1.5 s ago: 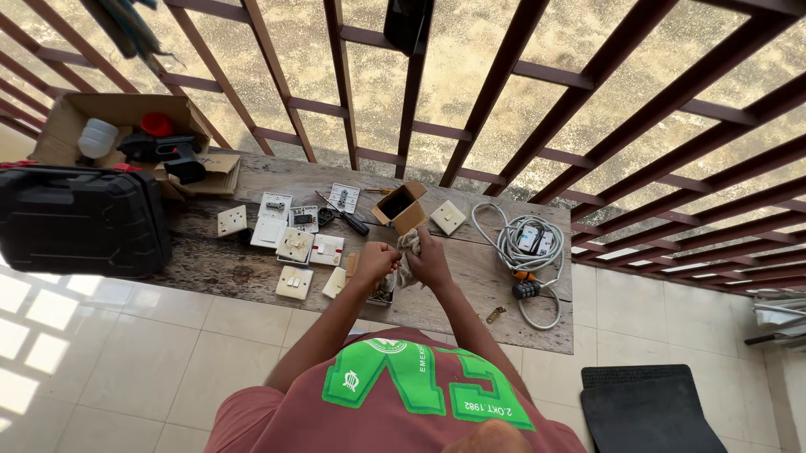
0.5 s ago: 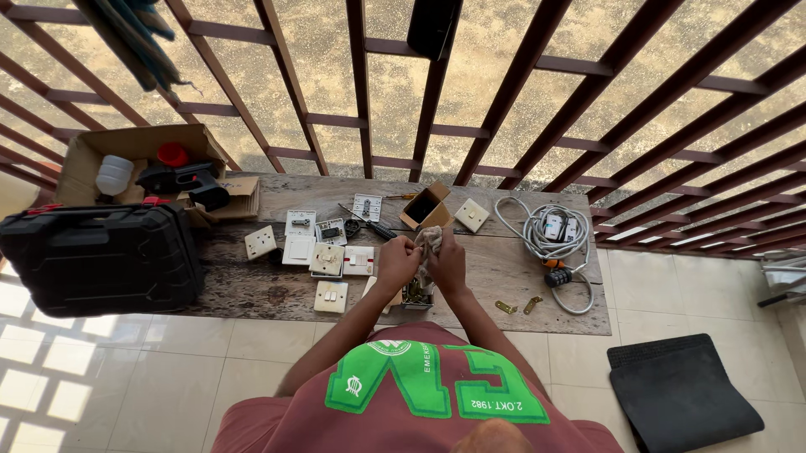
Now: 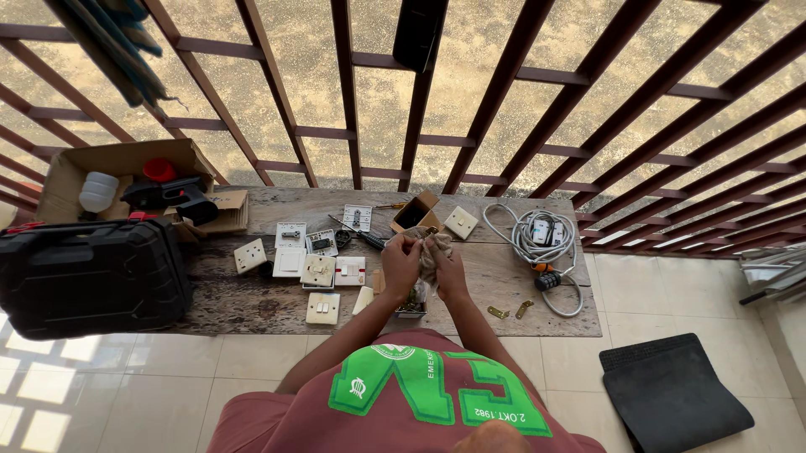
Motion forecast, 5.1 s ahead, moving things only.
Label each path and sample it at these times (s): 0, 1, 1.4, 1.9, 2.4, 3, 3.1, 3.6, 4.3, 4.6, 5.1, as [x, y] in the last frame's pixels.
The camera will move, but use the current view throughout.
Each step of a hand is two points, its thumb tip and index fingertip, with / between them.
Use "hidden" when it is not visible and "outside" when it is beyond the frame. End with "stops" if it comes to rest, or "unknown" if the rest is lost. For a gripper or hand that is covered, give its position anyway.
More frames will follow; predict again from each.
off-white cleaning rag: [432, 252] [433, 258] [455, 269] [476, 280] [565, 314] [569, 317] [565, 310] [492, 268] [435, 252] [447, 262] [431, 245]
brass metal plate: [419, 240] [420, 256] [406, 278] hidden hidden hidden hidden hidden hidden hidden hidden
brass metal plate: [497, 312] [497, 312] [497, 312] [497, 312] [497, 312] [503, 309] [505, 308] [475, 288] [417, 250] [434, 258] hidden
left hand: [421, 239]/[418, 245] [417, 257]/[415, 259] [405, 278]/[404, 277] [427, 283]/[428, 278] [507, 294]/[510, 293] [507, 309]/[502, 305] [509, 307]/[499, 306] [491, 260]/[495, 261] [422, 256]/[426, 253] [430, 257]/[435, 258] [419, 237]/[433, 246]
right hand: [435, 240]/[433, 240] [424, 244]/[437, 250] [447, 250]/[457, 262] [470, 263]/[478, 271] [585, 298]/[580, 304] [586, 302]/[580, 306] [582, 293]/[575, 298] [505, 249]/[494, 253] [423, 236]/[427, 234] [452, 223]/[444, 232] [435, 248]/[436, 237]

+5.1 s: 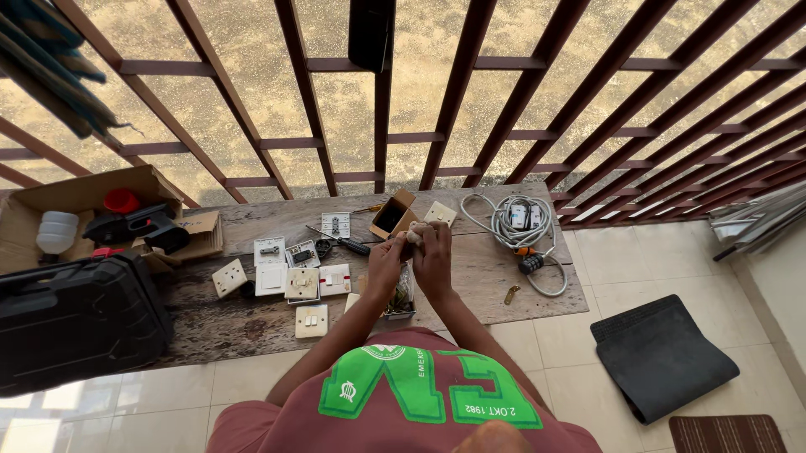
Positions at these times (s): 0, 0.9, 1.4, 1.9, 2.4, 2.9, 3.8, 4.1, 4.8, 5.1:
off-white cleaning rag: [413, 239] [431, 255] [426, 254] [407, 259] [433, 261] [451, 275] [555, 303] [556, 293] [469, 268] [433, 267]
brass metal plate: [511, 294] [511, 294] [511, 294] [511, 294] [511, 294] [511, 294] [520, 272] [513, 291] [463, 251] [442, 256]
left hand: [400, 235]/[415, 241] [425, 262]/[428, 258] [417, 258]/[424, 270] [405, 271]/[403, 274] [383, 273]/[382, 277] [398, 268]/[393, 266] [519, 280]/[532, 276] [516, 284]/[521, 283] [469, 249]/[470, 243] [428, 248]/[424, 249]
right hand: [417, 242]/[417, 231] [427, 244]/[427, 231] [424, 234]/[428, 242] [408, 252]/[411, 240] [447, 239]/[444, 243] [464, 256]/[462, 257] [574, 289]/[571, 288] [575, 281]/[570, 280] [474, 258]/[472, 246] [433, 259]/[436, 257]

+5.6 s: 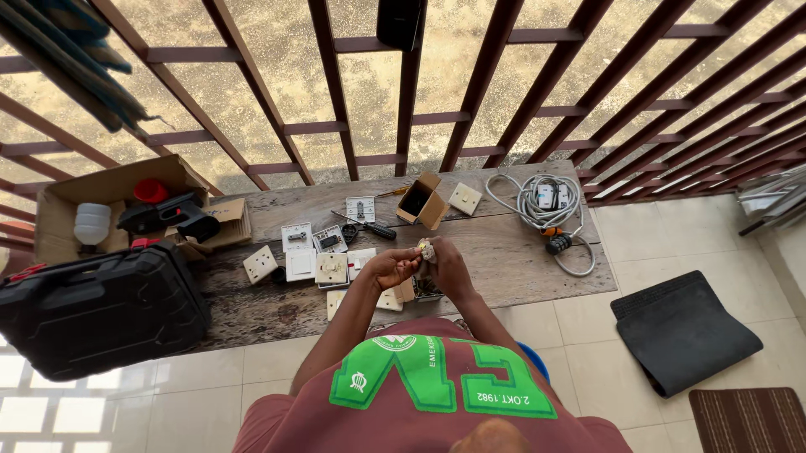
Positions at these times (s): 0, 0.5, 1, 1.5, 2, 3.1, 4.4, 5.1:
off-white cleaning rag: [427, 255] [431, 264] [417, 241] [440, 243] [453, 254] [468, 242] [464, 233] [395, 248]
small brass catch: [442, 263] [442, 263] [442, 263] [442, 263] [442, 263] [442, 263] [441, 232] [387, 252]
left hand: [416, 249]/[418, 254] [415, 246]/[420, 247] [410, 240]/[422, 242] [425, 234]/[437, 245] [447, 253]/[446, 254] [408, 257]/[407, 250] [433, 234]/[432, 234] [386, 253]/[391, 255]
right hand: [428, 255]/[431, 246] [444, 256]/[443, 245] [423, 241]/[421, 225] [441, 248]/[438, 238] [452, 240]/[451, 235] [468, 223]/[468, 222] [463, 220]/[460, 216] [395, 246]/[402, 241]

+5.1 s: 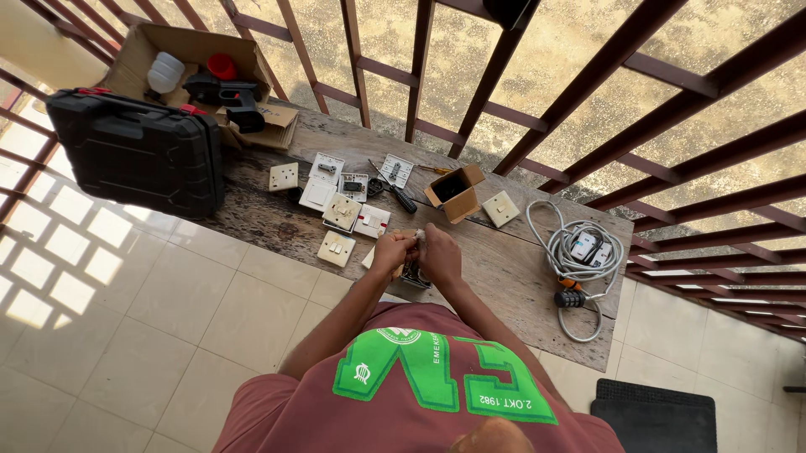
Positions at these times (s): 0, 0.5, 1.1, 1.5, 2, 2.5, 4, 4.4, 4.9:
off-white cleaning rag: [419, 242] [415, 242] [425, 219] [428, 225] [459, 254] [461, 281] [462, 254] stops
left hand: [414, 237]/[417, 242] [402, 219]/[406, 218] [415, 222]/[419, 220] [419, 230]/[422, 227] [412, 241]/[417, 237] [399, 244]/[390, 246] [409, 284]/[396, 268] [422, 288]/[405, 267] [421, 289]/[414, 268]
right hand: [421, 239]/[430, 238] [419, 236]/[420, 226] [420, 214]/[424, 212] [419, 209]/[431, 225] [484, 220]/[470, 239] [462, 257]/[464, 258] [433, 257]/[435, 248] [433, 258]/[434, 252] [424, 259]/[433, 260]

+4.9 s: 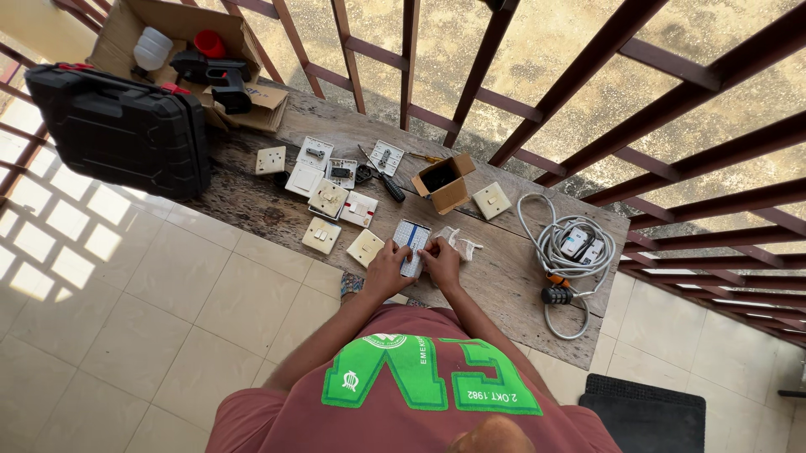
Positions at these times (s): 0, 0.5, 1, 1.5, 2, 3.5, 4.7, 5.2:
black tool case with red latches: [122, 132] [122, 132] [122, 132] [122, 132] [122, 132] [104, 124] [39, 62] [123, 53]
large open cardboard box: [176, 50] [176, 50] [176, 50] [176, 50] [176, 50] [176, 50] [222, 118] [233, 132]
left hand: [414, 280]/[408, 259] [411, 278]/[405, 257] [417, 282]/[413, 259] [408, 254]/[403, 254] [305, 176]/[332, 180] [113, 117]/[121, 134] [56, 70]/[52, 64] [133, 50]/[132, 42]
right hand: [419, 250]/[428, 251] [419, 257]/[422, 258] [422, 259]/[431, 259] [415, 236]/[413, 238] [342, 184]/[342, 179] [116, 128]/[128, 115] [237, 165]/[228, 163] [261, 170]/[255, 170]

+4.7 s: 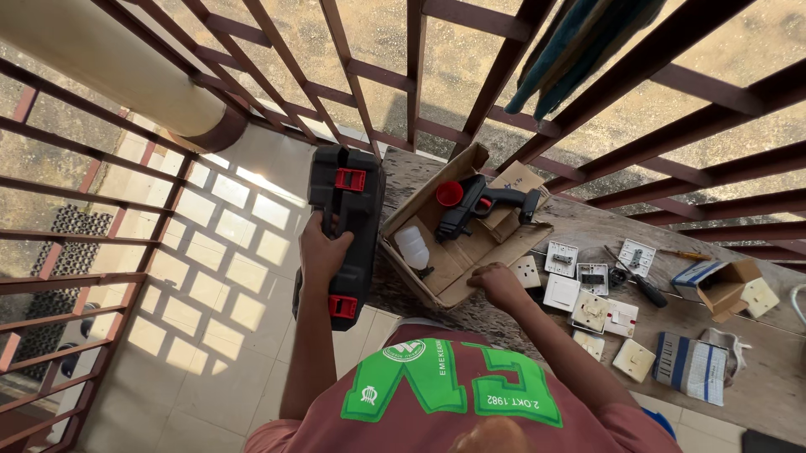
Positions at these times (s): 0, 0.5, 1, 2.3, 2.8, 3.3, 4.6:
black tool case with red latches: [341, 234] [404, 200] [415, 192] [426, 202] [426, 202] [426, 202] [387, 199]
large open cardboard box: [456, 233] [474, 249] [479, 249] [496, 264] stops
black pressure washer gun: [482, 205] [482, 205] [482, 205] [532, 221] [650, 252] [654, 281] [640, 270]
red plastic cup: [448, 194] [448, 194] [448, 194] [448, 194] [482, 234] [614, 283] [617, 286]
left hand: [349, 236]/[337, 226] [408, 194]/[398, 181] [429, 199]/[408, 168] [442, 251]/[451, 226] [477, 243]/[480, 217] [606, 294]/[599, 261] [434, 209]/[414, 213]
right hand: [486, 286]/[471, 283] [515, 290]/[505, 289] [524, 253]/[510, 244] [557, 216]/[549, 200] [649, 289]/[670, 273] [644, 314]/[662, 308] [429, 216]/[443, 204]

